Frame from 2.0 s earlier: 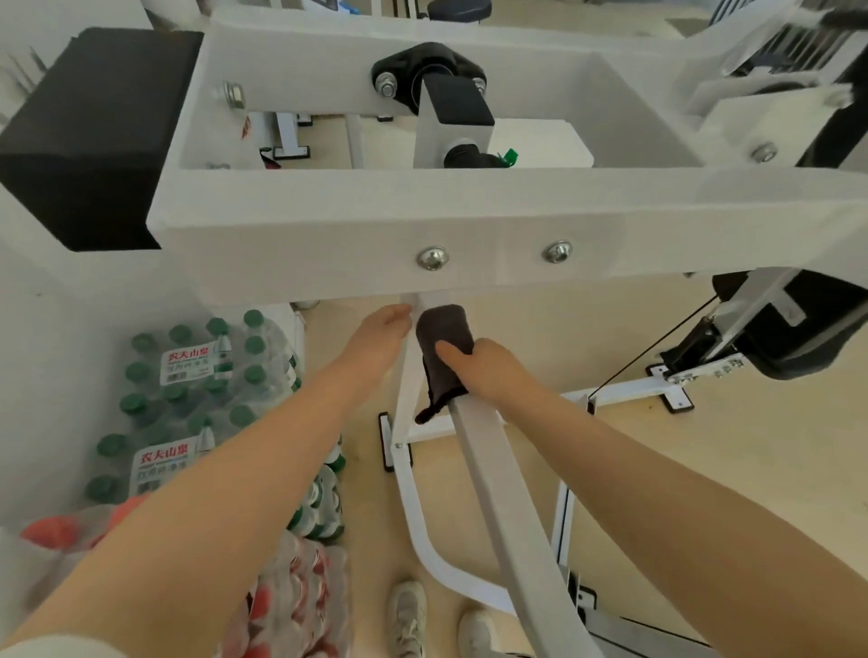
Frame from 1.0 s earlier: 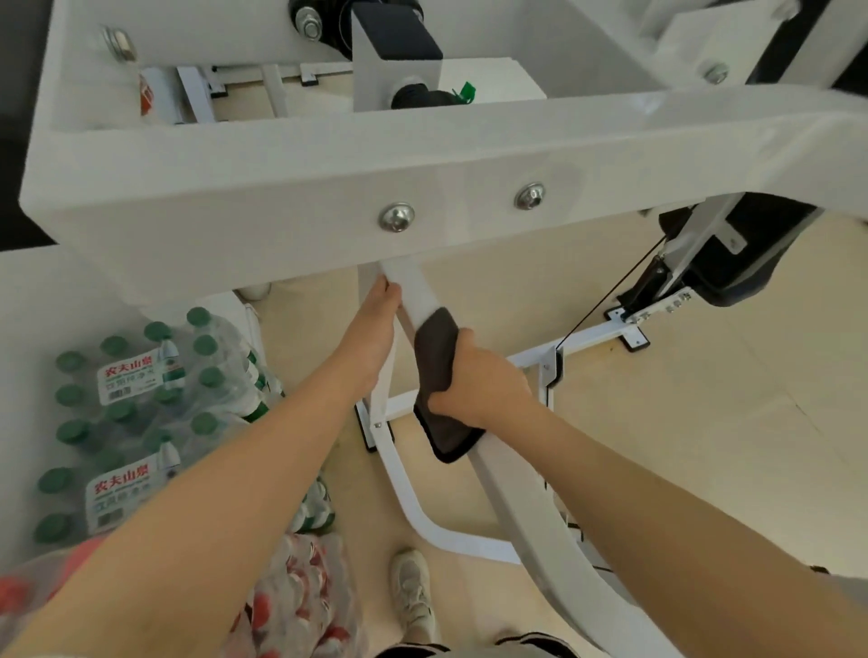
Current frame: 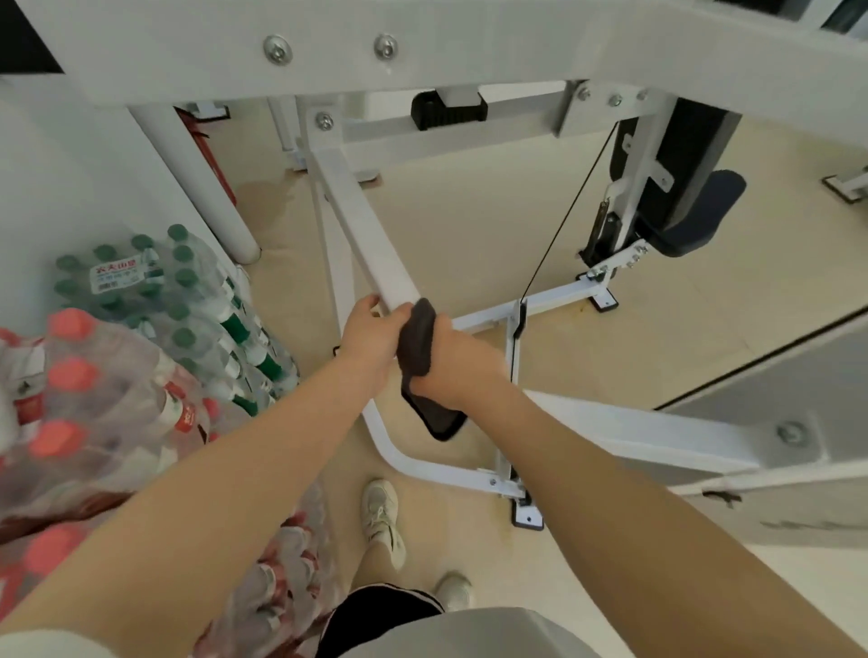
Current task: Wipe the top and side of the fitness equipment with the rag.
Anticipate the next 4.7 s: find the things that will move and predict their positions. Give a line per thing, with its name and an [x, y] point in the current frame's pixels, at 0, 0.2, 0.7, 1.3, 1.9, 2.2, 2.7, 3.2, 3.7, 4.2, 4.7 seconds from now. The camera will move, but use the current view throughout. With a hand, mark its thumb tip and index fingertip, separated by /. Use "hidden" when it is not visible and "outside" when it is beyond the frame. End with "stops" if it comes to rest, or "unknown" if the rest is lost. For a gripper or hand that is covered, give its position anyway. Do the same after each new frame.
dark gray rag: [422, 366] [475, 406] [482, 406] [656, 444] [645, 434] [532, 420] [426, 368] [372, 280] [346, 223] [347, 223] [356, 249]
left hand: [409, 300]/[380, 291] [422, 328]/[403, 315] [427, 333]/[412, 324] [555, 407]/[541, 373] [523, 427]/[542, 385] [462, 370]/[477, 331] [380, 285]/[376, 262] [320, 223]/[331, 224] [296, 169]/[321, 179] [307, 173]/[333, 176] [327, 234]/[335, 213]
right hand: [411, 371]/[431, 339] [472, 423]/[492, 380] [469, 418]/[491, 374] [659, 426]/[657, 405] [631, 456]/[648, 405] [515, 432]/[526, 379] [414, 382]/[433, 310] [357, 270]/[378, 213] [335, 217]/[337, 166] [339, 227]/[334, 168] [354, 260]/[348, 192]

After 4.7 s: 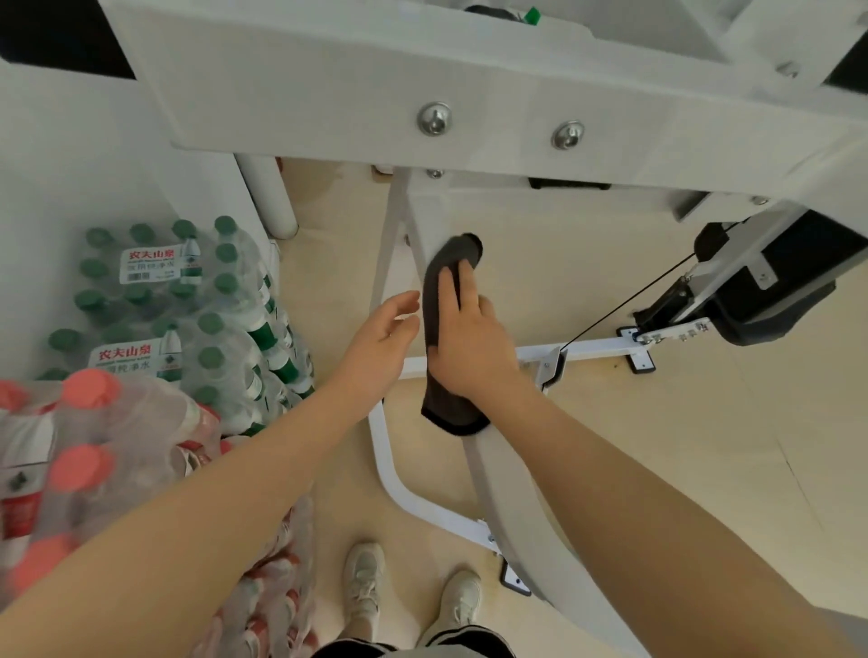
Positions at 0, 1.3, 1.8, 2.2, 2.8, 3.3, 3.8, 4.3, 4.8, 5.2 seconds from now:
dark gray rag: [439, 332] outside outside outside outside outside outside [726, 599] outside outside
left hand: [412, 315]/[426, 288] [583, 599]/[584, 543] outside outside outside outside outside [605, 651]/[650, 617] [577, 635]/[628, 605] [580, 639]/[630, 611]
right hand: [433, 344]/[445, 264] outside/[765, 643] outside outside outside outside outside outside outside/[699, 654] outside

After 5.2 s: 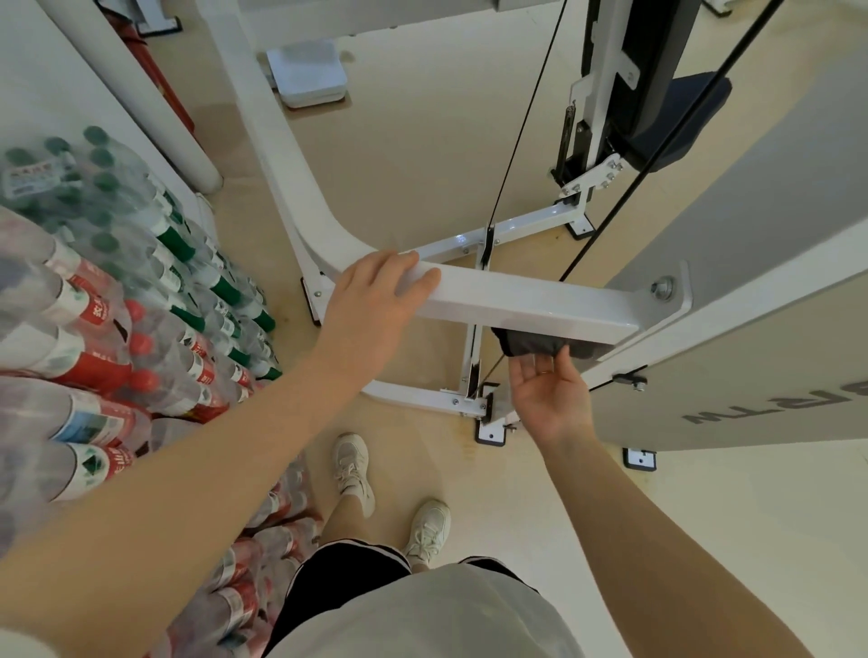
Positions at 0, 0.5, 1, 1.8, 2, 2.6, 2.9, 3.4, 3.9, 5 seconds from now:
dark gray rag: [545, 345] [456, 330] [411, 267] [269, 202] [261, 170] [257, 143] [252, 151] [227, 54] [202, 65] outside
left hand: [389, 311]/[417, 275] [374, 305]/[369, 274] [310, 260]/[314, 236] [195, 179]/[222, 138] [184, 166]/[210, 124] [199, 120]/[236, 71] [196, 119]/[239, 68] [126, 78]/[163, 24] [192, 33]/outside outside
right hand: [556, 340]/[544, 331] [470, 324]/[462, 312] [413, 300]/[408, 286] [291, 225]/[275, 211] [276, 189]/[260, 175] [266, 154]/[253, 140] [257, 161]/[239, 149] [261, 46]/[231, 41] [214, 33]/[200, 27] outside

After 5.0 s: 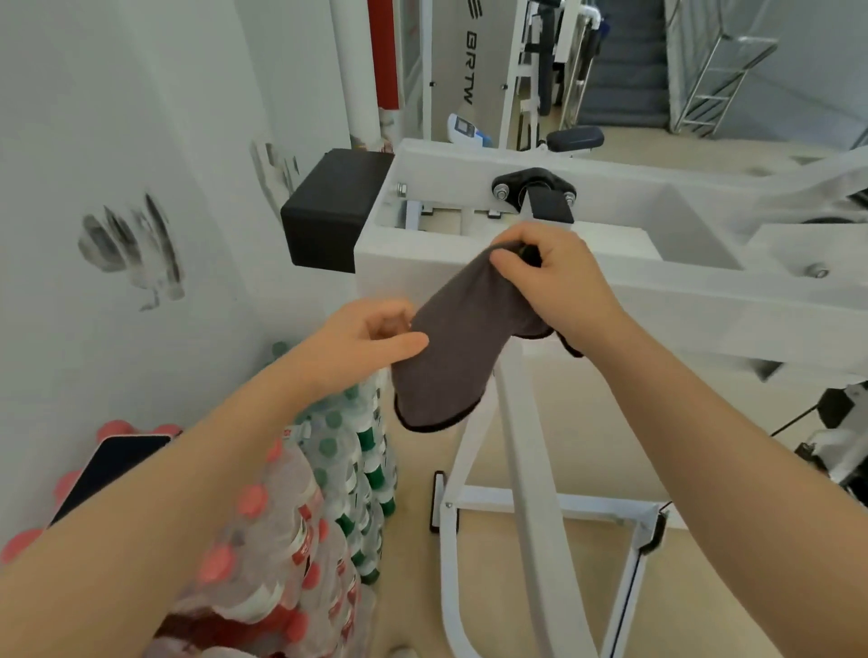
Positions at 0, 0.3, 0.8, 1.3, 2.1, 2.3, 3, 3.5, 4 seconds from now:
dark gray rag: [461, 336] [436, 287] [435, 290] [430, 287] [629, 297] [676, 309] [732, 314] [618, 300] [466, 286]
left hand: [427, 333]/[427, 337] [404, 271]/[381, 265] [386, 279]/[400, 224] [378, 286]/[398, 212] [465, 290]/[479, 238] [510, 304]/[523, 262] [535, 309]/[550, 264] [518, 294]/[528, 251] [395, 277]/[401, 218]
right hand: [493, 248]/[482, 251] [428, 199]/[438, 139] [389, 283]/[410, 231] [392, 300]/[391, 219] [607, 285]/[617, 249] [649, 284]/[665, 253] [691, 306]/[697, 265] [592, 284]/[581, 253] [429, 279]/[429, 233]

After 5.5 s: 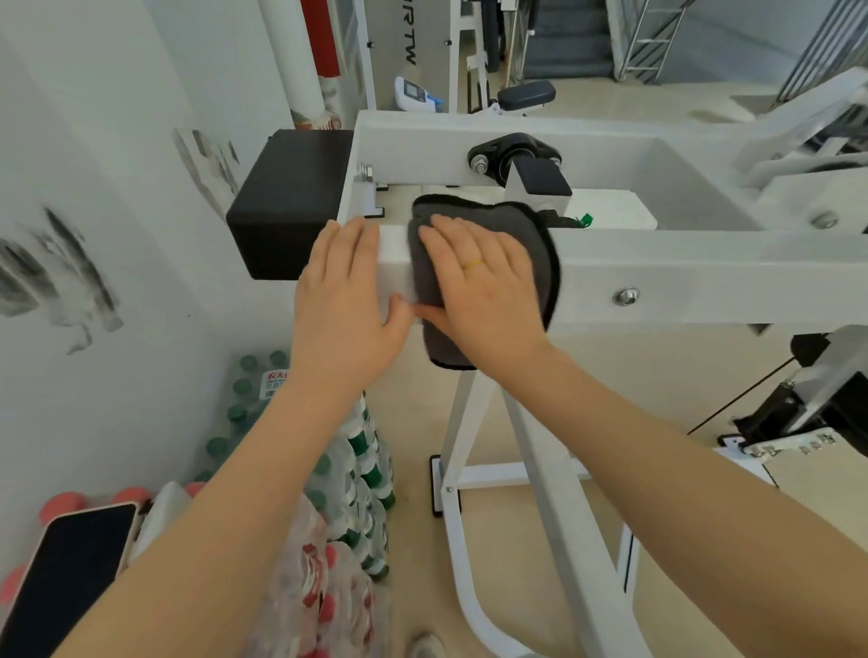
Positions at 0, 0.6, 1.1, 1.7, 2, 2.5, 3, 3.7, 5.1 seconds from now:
dark gray rag: [481, 278] [574, 282] [707, 289] [820, 281] [744, 283] [757, 278] [768, 273] [603, 282] [778, 283]
left hand: [393, 291]/[366, 229] [474, 306]/[484, 251] [500, 310]/[508, 255] [627, 296]/[633, 246] [626, 296]/[633, 255] [622, 293]/[634, 249] [609, 294]/[631, 250] [469, 297]/[481, 243] [590, 304]/[611, 259]
right hand: [414, 307]/[436, 237] [519, 276]/[527, 236] [696, 257]/[678, 225] [792, 276]/[794, 239] [710, 282]/[712, 238] [736, 234]/[727, 209] [743, 231]/[744, 196] [568, 299]/[572, 234] [744, 296]/[782, 234]

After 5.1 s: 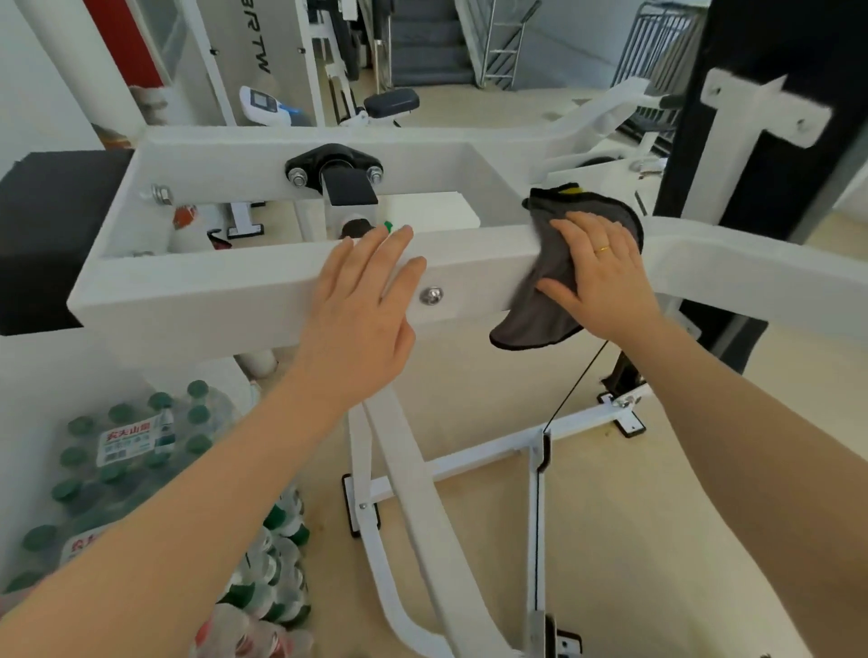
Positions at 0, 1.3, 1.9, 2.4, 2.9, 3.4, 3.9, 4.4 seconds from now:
dark gray rag: [563, 266] [550, 217] [566, 224] [737, 219] [684, 266] [766, 285] [792, 289] [715, 271]
left hand: [388, 311]/[403, 264] [518, 256]/[499, 246] [515, 259]/[498, 250] [584, 260]/[573, 243] [595, 265]/[603, 233] [650, 249]/[678, 220] [657, 267]/[681, 238] [686, 257]/[698, 232]
right hand: [540, 280]/[559, 223] [584, 170]/[591, 164] [588, 195]/[573, 187] [826, 166]/[807, 149] [663, 260]/[669, 212] [741, 269]/[768, 229] [753, 277]/[777, 237] [660, 298]/[709, 227]

